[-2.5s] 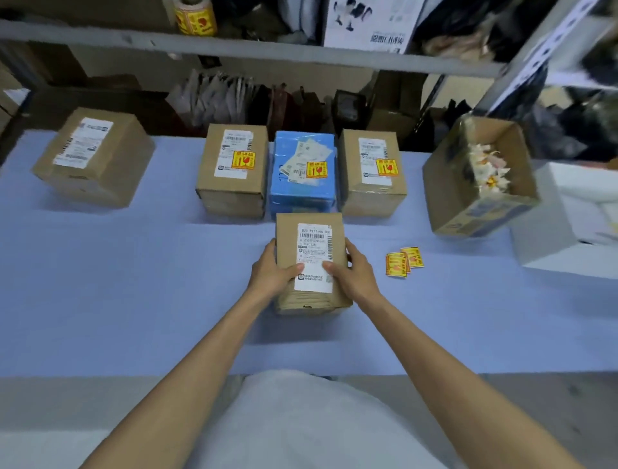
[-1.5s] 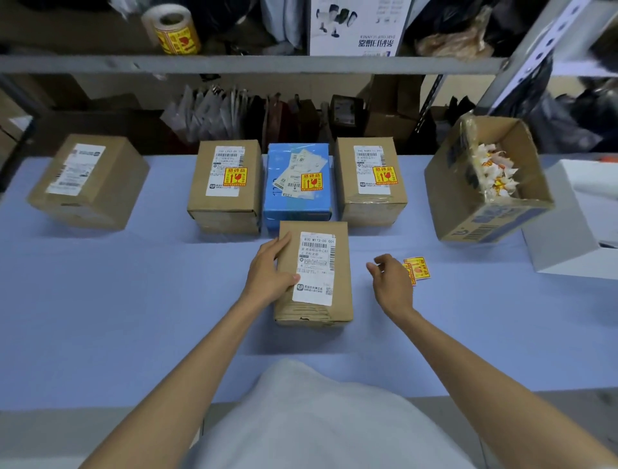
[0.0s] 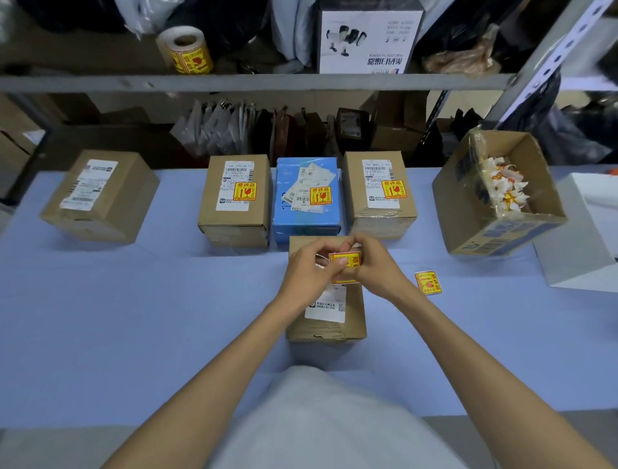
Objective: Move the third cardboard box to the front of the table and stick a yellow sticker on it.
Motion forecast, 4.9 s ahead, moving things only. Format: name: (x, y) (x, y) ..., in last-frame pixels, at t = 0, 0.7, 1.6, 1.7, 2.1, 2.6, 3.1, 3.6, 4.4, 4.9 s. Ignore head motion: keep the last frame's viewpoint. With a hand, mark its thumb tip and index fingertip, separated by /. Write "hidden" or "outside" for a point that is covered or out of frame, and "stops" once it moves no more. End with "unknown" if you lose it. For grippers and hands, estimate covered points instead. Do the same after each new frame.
yellow fragile sticker: (345, 262) (326, 265) (331, 267) (331, 266) (327, 259) (324, 263) stops
left hand: (345, 255)/(343, 245) (314, 253)/(312, 256) (314, 267)/(316, 267) (315, 266)/(316, 266) (313, 259)/(317, 262) (318, 258)/(323, 261) (317, 257)/(320, 260) (318, 260)/(320, 260) (327, 249)/(319, 262) (319, 242)/(319, 249)
right hand: (331, 276)/(341, 254) (327, 261)/(336, 245) (333, 261)/(337, 248) (333, 261)/(337, 248) (329, 258)/(334, 252) (327, 257)/(319, 258) (326, 261)/(316, 259) (326, 260)/(316, 259) (326, 255)/(319, 258) (329, 250)/(322, 254)

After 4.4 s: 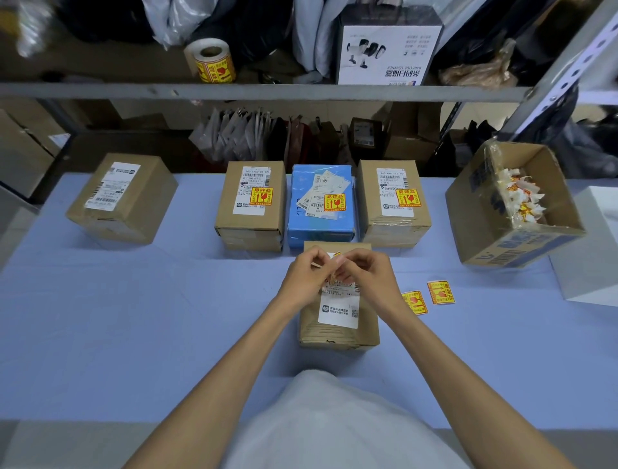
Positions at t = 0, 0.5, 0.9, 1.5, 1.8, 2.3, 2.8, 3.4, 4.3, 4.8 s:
yellow fragile sticker: (338, 266) (336, 267) (340, 258) (339, 259) (340, 259) (345, 258) (343, 253) (351, 270) (356, 298) (356, 299)
white sticker backing paper: hidden (326, 265) (310, 258) (305, 253) hidden hidden hidden hidden hidden hidden
left hand: (343, 255)/(334, 267) (334, 247)/(334, 255) (296, 247)/(302, 251) (309, 248)/(317, 251) (315, 244)/(322, 257) (345, 261)/(335, 257) (334, 250)/(334, 249) (340, 264)/(334, 265) (343, 290)/(343, 293) (348, 288)/(330, 283)
right hand: (341, 260)/(335, 264) (345, 256)/(337, 260) (360, 255)/(353, 258) (359, 255)/(352, 258) (360, 256)/(352, 258) (360, 258)/(352, 260) (358, 254)/(359, 253) (365, 267)/(362, 271) (364, 297)/(369, 297) (363, 294)/(383, 288)

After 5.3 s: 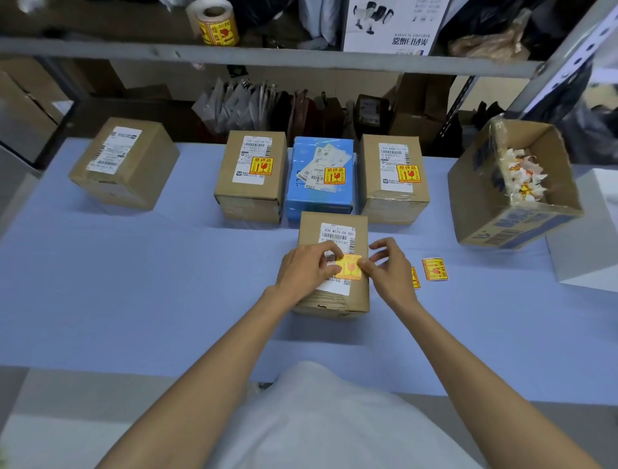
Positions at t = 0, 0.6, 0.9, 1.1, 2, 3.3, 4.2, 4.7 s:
white sticker backing paper: hidden hidden hidden (326, 219) (348, 198) (348, 209) hidden hidden
left hand: (342, 265)/(340, 256) (338, 258)/(333, 249) (316, 247)/(318, 232) (333, 225)/(323, 211) (348, 200)/(346, 198) (344, 210)/(352, 213) (507, 157)/(504, 160) (503, 156)/(502, 146)
right hand: (360, 258)/(368, 250) (354, 264)/(354, 251) (348, 248)/(344, 231) (325, 221)/(325, 212) (350, 190)/(352, 191) (345, 209)/(350, 205) (545, 175)/(546, 172) (549, 158)/(539, 154)

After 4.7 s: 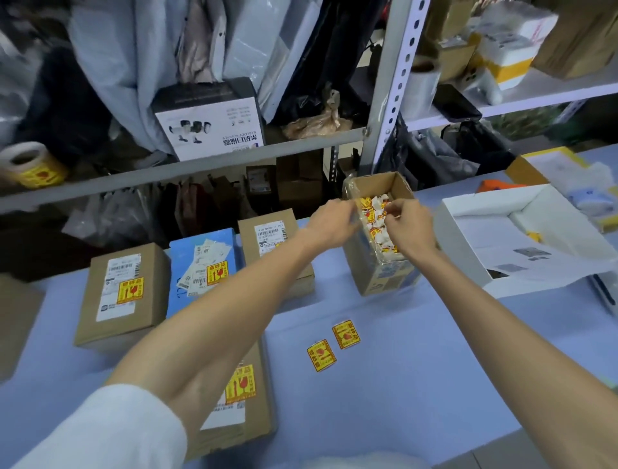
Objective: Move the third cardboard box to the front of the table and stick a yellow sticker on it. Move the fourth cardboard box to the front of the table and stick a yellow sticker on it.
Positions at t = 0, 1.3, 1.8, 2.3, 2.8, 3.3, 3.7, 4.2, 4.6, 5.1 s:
brown cardboard box with shipping label: (228, 396) (136, 434) (10, 443) (14, 327) (49, 302) (39, 305) stops
taped brown cardboard box with shipping label: (16, 324) (16, 324) (16, 324) (16, 324) (16, 324) outside (2, 325) outside (26, 446) (204, 380)
left hand: (352, 223)/(351, 211) (121, 444)/(105, 411) outside outside (17, 326)/(2, 302) outside outside outside outside (170, 411)/(161, 389)
right hand: (391, 215)/(384, 210) (150, 445)/(149, 399) (9, 454)/(26, 411) (14, 335)/(29, 308) (52, 317)/(68, 292) (46, 317)/(54, 296) outside outside outside/(16, 415) (203, 410)/(218, 358)

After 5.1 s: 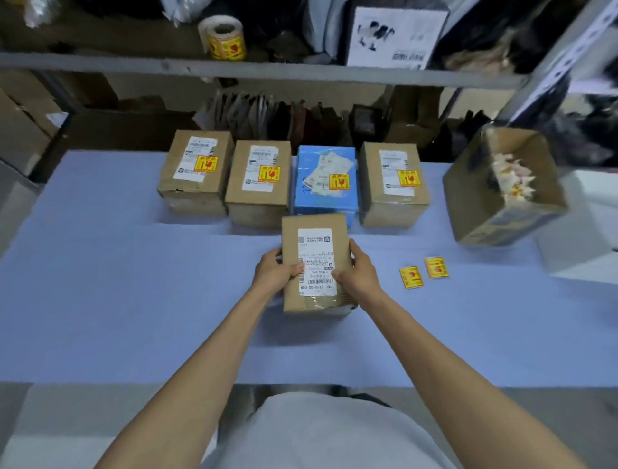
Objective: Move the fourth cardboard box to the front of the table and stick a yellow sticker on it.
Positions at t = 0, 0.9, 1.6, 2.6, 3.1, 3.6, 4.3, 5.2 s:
taped brown cardboard box with shipping label: (317, 263) (341, 263) stops
yellow fragile sticker: (411, 277) (411, 277) (408, 274) (421, 269) (442, 258) (360, 240) (353, 242) (353, 240)
left hand: (304, 269)/(292, 254) (325, 265)/(310, 244) (322, 264)/(305, 246) (323, 263)/(305, 245) (321, 264)/(296, 237) (357, 226)/(355, 227) (335, 234)/(339, 235) (335, 239)/(340, 242)
right hand: (333, 275)/(343, 244) (359, 274)/(373, 258) (409, 279)/(404, 263) (432, 264)/(431, 265) (443, 254)/(442, 258) (359, 231)/(359, 229) (357, 236)/(354, 233) (357, 233)/(357, 225)

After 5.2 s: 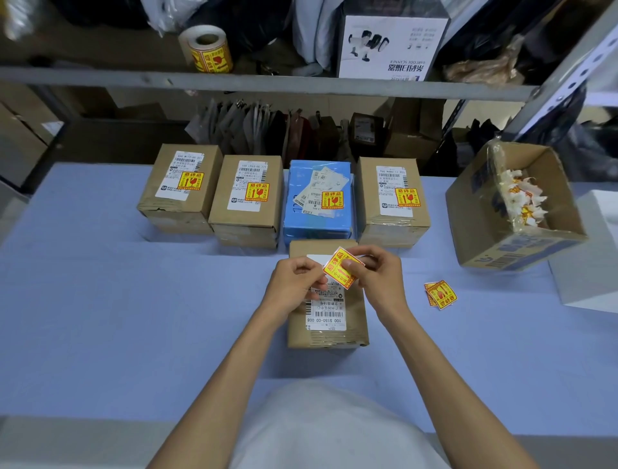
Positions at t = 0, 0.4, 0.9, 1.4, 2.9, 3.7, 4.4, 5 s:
yellow fragile sticker: (343, 268) (343, 267) (343, 266) (343, 265) (331, 278) (326, 273) (334, 265) (332, 261)
left hand: (321, 269)/(326, 272) (324, 267)/(328, 271) (326, 266)/(329, 271) (329, 264)/(332, 267) (331, 267)/(332, 272) (326, 262)/(329, 267) (316, 259)/(315, 262) (293, 256)/(305, 254)
right hand: (346, 262)/(346, 252) (347, 261)/(346, 252) (349, 260)/(348, 250) (350, 259)/(350, 250) (335, 268)/(330, 270) (327, 267)/(328, 269) (344, 259)/(343, 262) (347, 255)/(346, 258)

